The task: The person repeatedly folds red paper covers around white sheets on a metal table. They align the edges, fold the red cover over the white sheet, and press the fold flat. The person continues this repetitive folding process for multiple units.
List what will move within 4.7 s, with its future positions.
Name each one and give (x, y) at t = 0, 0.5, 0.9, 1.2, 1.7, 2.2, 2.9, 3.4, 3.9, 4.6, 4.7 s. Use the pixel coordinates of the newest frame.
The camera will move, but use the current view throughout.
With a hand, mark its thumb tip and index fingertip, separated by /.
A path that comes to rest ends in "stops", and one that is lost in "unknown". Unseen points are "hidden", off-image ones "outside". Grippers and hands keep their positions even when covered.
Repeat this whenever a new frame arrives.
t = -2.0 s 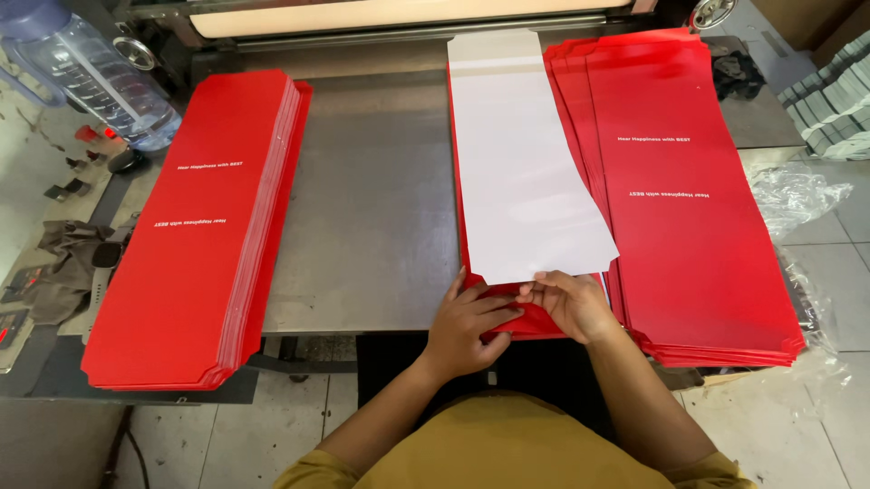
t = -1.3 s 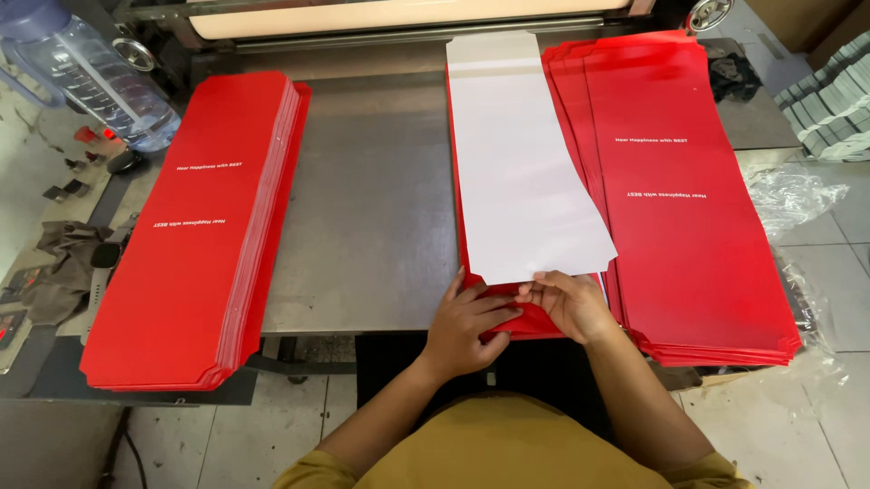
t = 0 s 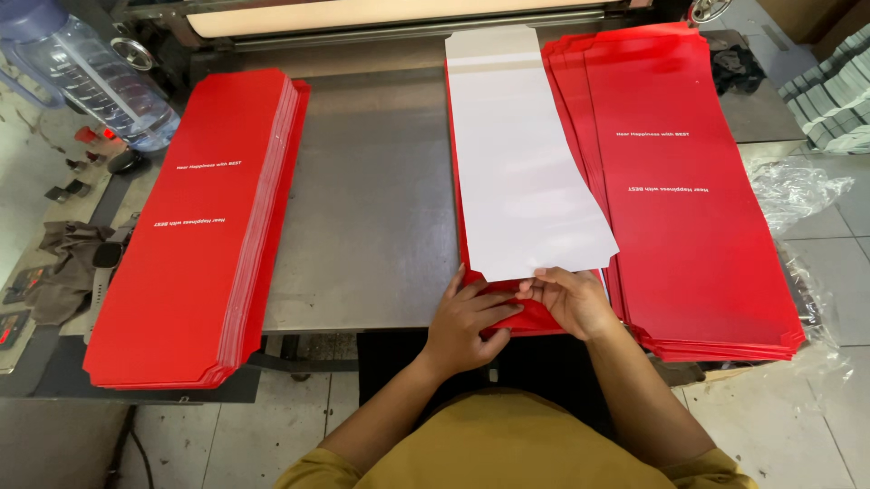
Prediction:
red printed sheet with white back: (518, 149) (513, 146) (509, 129) (494, 112) (494, 112) (494, 112) (494, 112) (494, 112) hidden hidden hidden
red printed sheet with white back: hidden hidden (496, 252) (496, 252) (496, 252) (496, 252) (496, 252) (496, 252) (513, 176) stops
left hand: (507, 324)/(521, 311) (508, 324)/(520, 312) (510, 324)/(521, 310) (509, 323)/(519, 306) (502, 316)/(504, 312) (499, 314)/(496, 315) (507, 321)/(480, 272) (509, 325)/(480, 269) (506, 315)/(469, 261) (502, 308)/(471, 263) (500, 307)/(472, 262)
right hand: (542, 277)/(533, 266) (535, 273)/(529, 273) (537, 269)/(524, 243) (538, 271)/(528, 234) (552, 268)/(549, 236) (577, 264)/(581, 243) (568, 267)/(574, 246) (530, 334)/(529, 260) (544, 291)/(551, 297) (541, 308)/(550, 295) (543, 317)/(550, 279)

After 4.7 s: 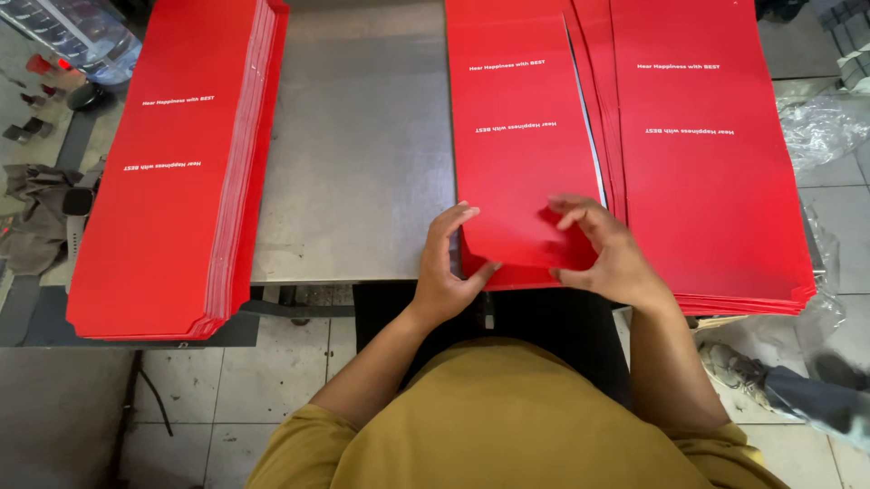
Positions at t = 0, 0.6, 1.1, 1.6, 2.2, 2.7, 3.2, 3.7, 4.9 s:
red printed sheet with white back: (522, 111) (519, 114) (525, 113) (521, 113) (524, 125) (525, 125) (527, 119) (520, 116) (606, 128)
left hand: (501, 260)/(472, 211) (483, 267)/(485, 271) (495, 255)/(488, 239) (486, 260)/(483, 269) (483, 254)/(453, 223) (483, 260)/(493, 237) (485, 268)/(499, 245) (492, 257)/(468, 224) (505, 264)/(511, 251)
right hand: (546, 271)/(557, 229) (550, 284)/(544, 209) (546, 272)/(535, 227) (566, 260)/(564, 259) (581, 236)/(589, 266) (586, 235)/(589, 265) (543, 281)/(539, 229) (554, 251)/(534, 220) (636, 231)/(643, 212)

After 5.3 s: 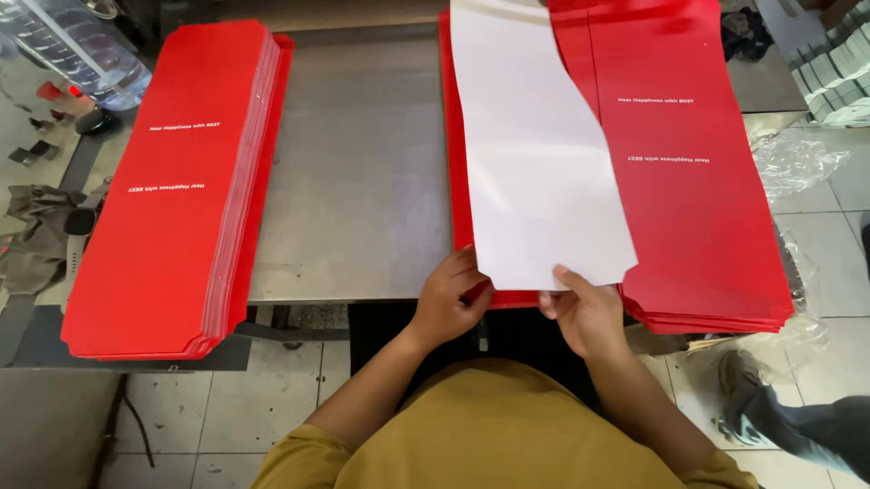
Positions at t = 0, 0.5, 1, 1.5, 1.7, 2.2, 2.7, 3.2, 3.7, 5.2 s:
red printed sheet with white back: (530, 139) (519, 117) (514, 112) (516, 110) stops
left hand: (495, 282)/(493, 277) (500, 284)/(507, 275) stops
right hand: (559, 275)/(559, 271) (543, 247)/(539, 242) (540, 240)/(533, 230) (546, 232)/(537, 232) (545, 233)/(537, 232) (544, 235)/(538, 232) (542, 234)/(535, 232) (539, 233)/(538, 240) (537, 233)/(536, 240) (537, 233)/(534, 231)

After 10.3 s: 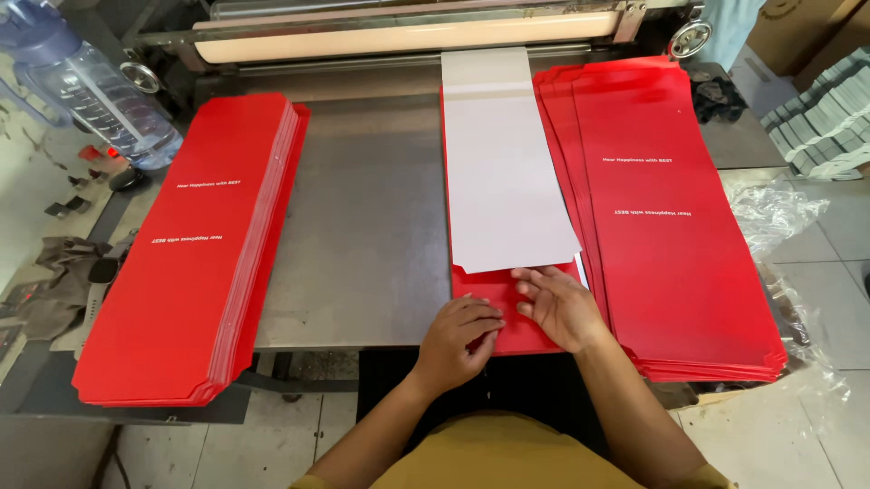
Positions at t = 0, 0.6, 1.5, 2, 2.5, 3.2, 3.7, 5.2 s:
red printed sheet with white back: (495, 288) (495, 288) (495, 288) (495, 288) (488, 218) (491, 204) stops
left hand: (497, 332)/(503, 327) (497, 327)/(504, 321) (469, 314)/(485, 302) (467, 314)/(470, 290) (468, 316)/(452, 282) (491, 330)/(463, 295) (489, 329)/(463, 298) (493, 346)/(495, 342)
right hand: (536, 277)/(529, 268) (532, 288)/(527, 262) (531, 342)/(524, 293) (535, 361)/(526, 300) (537, 328)/(531, 320) (541, 330)/(558, 311) (542, 329)/(576, 313) (552, 293)/(533, 278)

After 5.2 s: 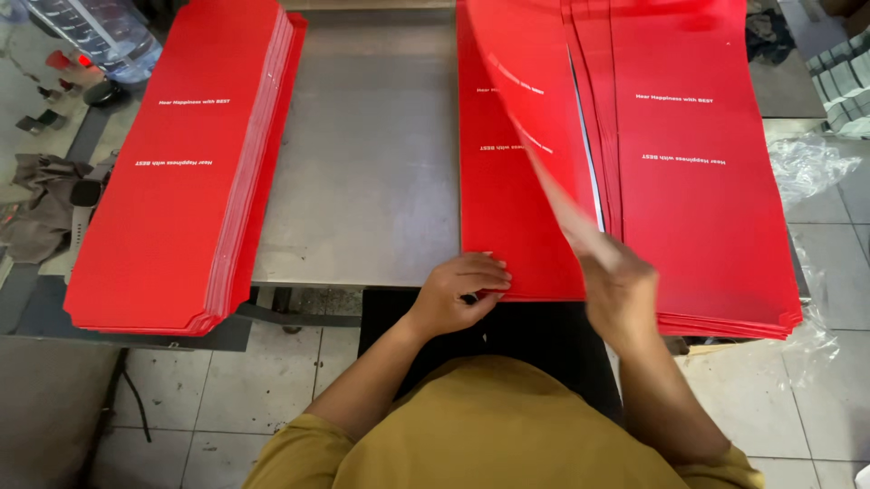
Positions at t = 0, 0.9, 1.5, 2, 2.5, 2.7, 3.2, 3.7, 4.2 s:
red printed sheet with white back: (533, 115) (527, 114) (530, 88) (519, 94) (519, 94) (519, 94) (519, 94) (519, 94) hidden
red printed sheet with white back: (500, 156) (500, 156) (500, 156) (500, 156) (500, 156) (500, 156) (523, 155) (523, 137) (522, 134)
left hand: (505, 291)/(508, 287) (507, 291)/(511, 288) (510, 290)/(512, 287) (505, 288)/(496, 290) (501, 284)/(488, 292) (503, 285)/(489, 291) (504, 280)/(491, 277) (495, 262)/(468, 268) (530, 285)/(493, 256)
right hand: (574, 239)/(555, 221) (553, 254)/(546, 242) (536, 222)/(530, 209) (569, 217)/(570, 191) (537, 297)/(541, 257) (539, 298)/(544, 261) (543, 278)/(540, 271) (561, 274)/(594, 247) (540, 291)/(558, 276)

